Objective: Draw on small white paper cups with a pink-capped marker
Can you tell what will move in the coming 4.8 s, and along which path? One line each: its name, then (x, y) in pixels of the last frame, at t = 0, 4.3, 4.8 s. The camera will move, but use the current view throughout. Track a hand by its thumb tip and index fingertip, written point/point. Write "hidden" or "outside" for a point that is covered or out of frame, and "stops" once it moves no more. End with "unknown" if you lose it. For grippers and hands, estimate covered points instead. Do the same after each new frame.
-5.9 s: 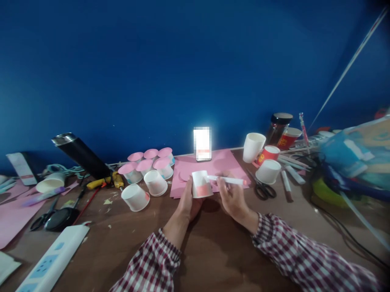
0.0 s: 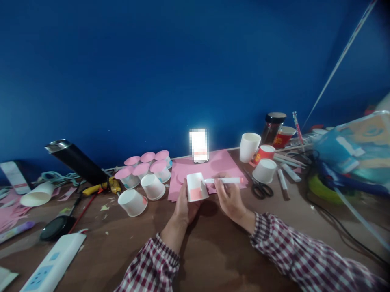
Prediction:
left hand: (187, 177)/(201, 178) (200, 184)/(203, 177) (199, 184)/(204, 178)

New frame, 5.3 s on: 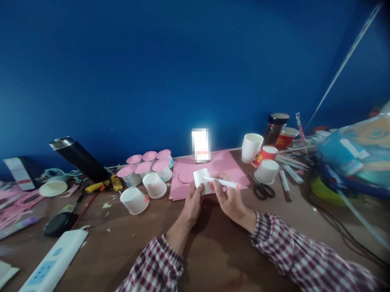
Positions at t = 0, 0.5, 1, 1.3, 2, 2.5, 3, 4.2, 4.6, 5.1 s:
white paper cup with pink markings: (202, 180) (203, 181) (202, 180) (202, 180) (193, 178) (197, 177) (199, 178) (197, 177) stops

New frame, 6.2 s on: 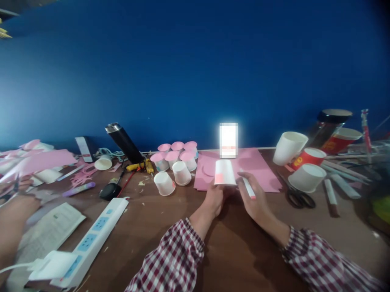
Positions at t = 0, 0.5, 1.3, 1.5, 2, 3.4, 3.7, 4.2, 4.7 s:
white marker with pink cap: (248, 187) (247, 192) (248, 191) (248, 191) (247, 192) (257, 194) (256, 196) stops
right hand: (240, 181)/(237, 175) (237, 188)/(237, 177) (240, 189)/(238, 177) (241, 188)/(238, 178) (240, 188)/(236, 181) (245, 193)/(239, 191) (243, 194)/(238, 192) stops

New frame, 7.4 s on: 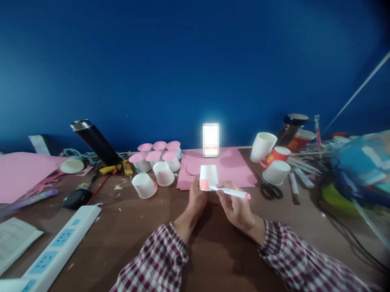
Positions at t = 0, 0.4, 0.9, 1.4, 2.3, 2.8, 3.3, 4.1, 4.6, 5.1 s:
white marker with pink cap: (232, 192) (232, 191) (232, 192) (231, 191) (235, 189) (233, 189) (236, 188) (237, 186) stops

